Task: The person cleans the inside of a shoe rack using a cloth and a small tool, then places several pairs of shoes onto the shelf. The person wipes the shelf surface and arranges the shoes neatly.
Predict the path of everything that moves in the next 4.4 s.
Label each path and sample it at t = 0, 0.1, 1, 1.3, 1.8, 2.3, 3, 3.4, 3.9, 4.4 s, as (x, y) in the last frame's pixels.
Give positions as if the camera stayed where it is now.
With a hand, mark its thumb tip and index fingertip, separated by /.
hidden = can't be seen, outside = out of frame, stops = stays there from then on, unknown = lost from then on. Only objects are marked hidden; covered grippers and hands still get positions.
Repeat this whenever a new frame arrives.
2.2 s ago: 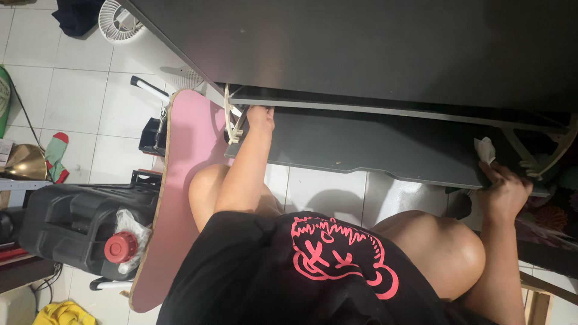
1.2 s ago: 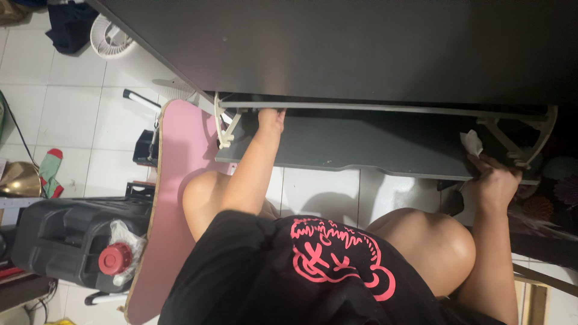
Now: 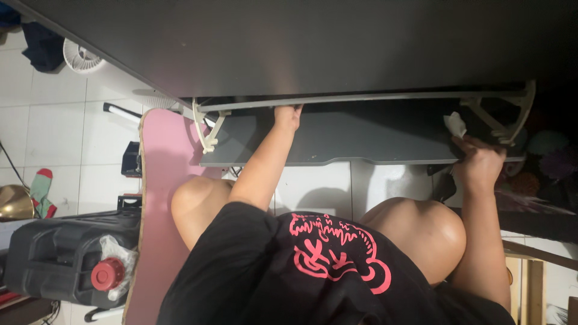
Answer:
gray and yellow cloth: hidden hidden hidden hidden (358, 106) (373, 106) (395, 104) (409, 104) (426, 103) (451, 99)
white wipe: (455, 125) (455, 124) (455, 124) (451, 126) (452, 122) (452, 126) (470, 120) (471, 118) (473, 117) (477, 115)
gray tilt-out shoe rack drawer: (354, 130) (355, 129) (354, 130) (356, 131) (358, 132) (362, 134) (361, 132) (361, 135) (364, 133) (366, 133)
left hand: (290, 91)/(290, 88) (291, 94)/(292, 90) (329, 92)/(326, 89) (337, 94)/(337, 90) (357, 111)/(356, 100) (358, 94)/(355, 91) (393, 108)/(393, 97) (394, 91)/(392, 86) (424, 104)/(423, 88) (447, 99)/(448, 87)
right hand: (467, 160)/(456, 141) (468, 160)/(455, 140) (467, 158)/(457, 140) (461, 159)/(452, 142) (462, 155)/(452, 140) (461, 160)/(452, 141) (473, 152)/(468, 136) (471, 154)/(470, 135) (468, 149)/(473, 133) (476, 148)/(476, 131)

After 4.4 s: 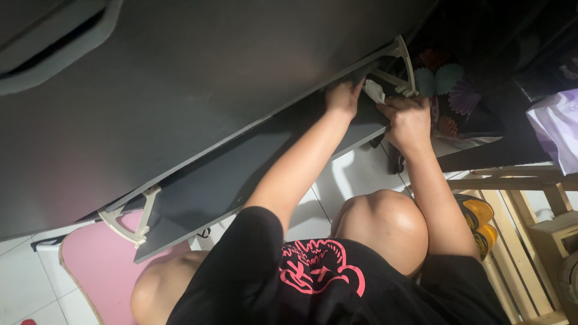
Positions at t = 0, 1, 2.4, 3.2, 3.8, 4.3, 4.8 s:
gray and yellow cloth: (354, 79) (399, 52) (342, 88) (203, 161) (147, 194) (113, 197) (118, 200)
white wipe: (374, 91) hidden (377, 90) (308, 135) (236, 169) (241, 168) (174, 197)
gray tilt-out shoe rack drawer: (288, 144) (291, 141) (283, 144) (270, 154) (257, 160) (257, 158) (229, 177)
left hand: (351, 80)/(347, 69) (392, 65)/(390, 65) (327, 97)/(332, 77) (192, 174)/(191, 151) (147, 211)/(147, 192) (106, 214)/(97, 197) (163, 225)/(131, 190)
right hand: (387, 121)/(379, 106) (388, 118)/(381, 104) (391, 119)/(384, 106) (341, 157)/(324, 141) (262, 190)/(247, 171) (262, 189)/(249, 173) (206, 205)/(185, 203)

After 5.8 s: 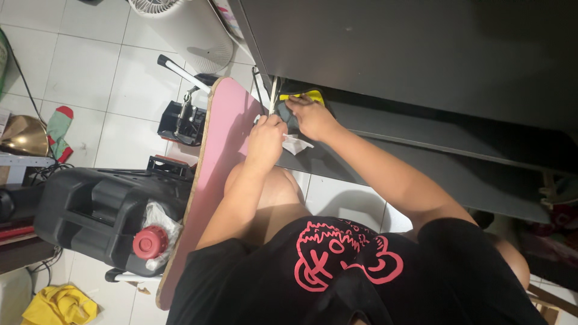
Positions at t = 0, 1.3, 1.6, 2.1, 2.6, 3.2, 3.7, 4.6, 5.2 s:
gray and yellow cloth: (298, 106) (285, 99) (283, 105) (288, 88) (298, 93) (300, 98) (280, 103) (308, 112) (313, 115)
white wipe: (294, 144) (293, 139) (293, 138) (293, 135) (295, 134) (293, 134) (289, 132) (293, 133) (316, 136)
left hand: (283, 138)/(284, 135) (281, 136)/(281, 131) (282, 136)/(281, 132) (282, 133)/(281, 129) (283, 133)/(282, 130) (281, 134)/(280, 130) (279, 130)/(278, 128) (280, 131)/(280, 129) (307, 134)/(305, 132)
right hand: (299, 114)/(288, 101) (280, 106)/(287, 108) (287, 109)/(283, 108) (294, 86)/(294, 83) (308, 90)/(302, 87) (305, 102)/(300, 100) (285, 110)/(277, 107) (312, 117)/(305, 112) (320, 122)/(312, 115)

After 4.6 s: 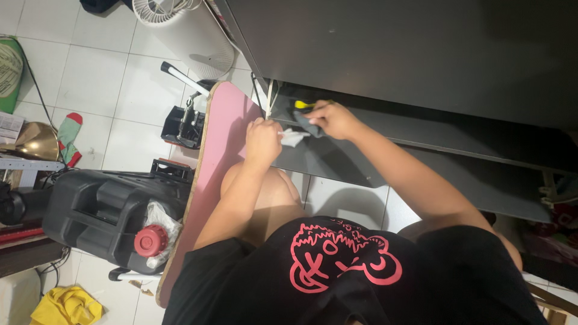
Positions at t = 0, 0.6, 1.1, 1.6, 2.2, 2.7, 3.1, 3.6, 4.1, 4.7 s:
gray and yellow cloth: (307, 117) (313, 120) (317, 105) (338, 103) (331, 106) (331, 111) (368, 113) (351, 123) (330, 117) (366, 121)
white wipe: (293, 137) (315, 141) (327, 143) (326, 142) (333, 149) (352, 151) (354, 151) (353, 152) (353, 153) (374, 164)
left hand: (280, 136)/(279, 133) (306, 138)/(304, 137) (313, 140)/(312, 138) (314, 139)/(312, 138) (319, 146)/(317, 144) (338, 149)/(337, 146) (339, 149)/(339, 146) (340, 150)/(339, 146) (339, 150)/(338, 148) (361, 158)/(363, 155)
right hand: (312, 122)/(305, 117) (319, 126)/(311, 120) (323, 106)/(318, 101) (346, 98)/(341, 94) (337, 110)/(327, 106) (339, 114)/(330, 108) (375, 111)/(368, 108) (357, 128)/(348, 122) (338, 121)/(329, 116) (372, 125)/(364, 119)

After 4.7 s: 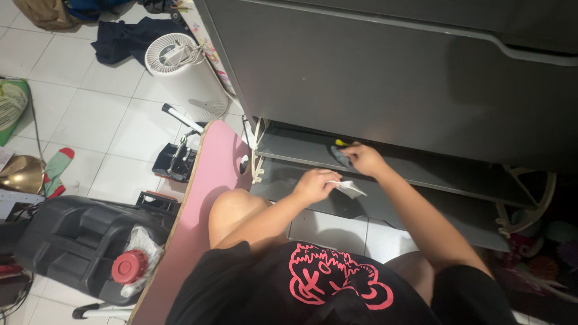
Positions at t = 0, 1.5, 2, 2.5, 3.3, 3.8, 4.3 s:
gray and yellow cloth: (341, 153) (361, 154) (351, 156) (339, 145) (356, 158) (392, 164) (400, 167)
white wipe: (349, 189) (360, 187) (363, 186) (361, 183) (370, 183) (374, 181) (376, 180)
left hand: (337, 184)/(338, 181) (346, 182)/(348, 180) (349, 182)/(349, 180) (348, 179)/(350, 175) (359, 179)/(360, 176) (363, 180)/(365, 176) (362, 178)/(369, 170)
right hand: (347, 156)/(340, 150) (369, 153)/(363, 148) (359, 162)/(351, 156) (345, 142)/(343, 140) (365, 160)/(359, 154) (400, 163)/(397, 161) (406, 174)/(400, 167)

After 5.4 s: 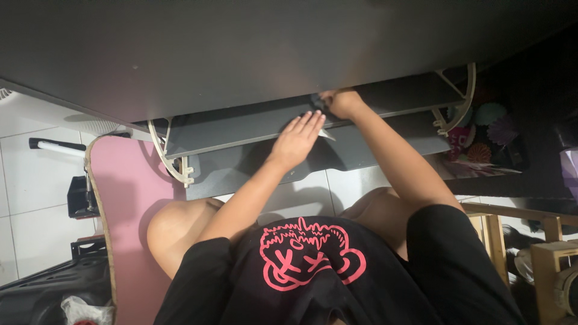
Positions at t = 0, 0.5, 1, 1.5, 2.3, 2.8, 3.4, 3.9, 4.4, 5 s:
gray and yellow cloth: (319, 103) (341, 98) (349, 103) (347, 102) (362, 104) (385, 89) (398, 88) (391, 94) (391, 90) (425, 78)
white wipe: (325, 135) (333, 136) (334, 136) (333, 135) (349, 131) stops
left hand: (308, 136)/(321, 115) (316, 137)/(326, 118) (318, 136)/(327, 118) (317, 135)/(326, 118) (332, 131)/(343, 112) stops
right hand: (328, 99)/(323, 96) (347, 91)/(347, 87) (359, 107)/(348, 100) (357, 104)/(348, 99) (369, 109)/(363, 104) (393, 87)/(388, 82) (406, 87)/(399, 79) (400, 98)/(393, 95) (401, 93)/(392, 89) (421, 70)/(427, 56)

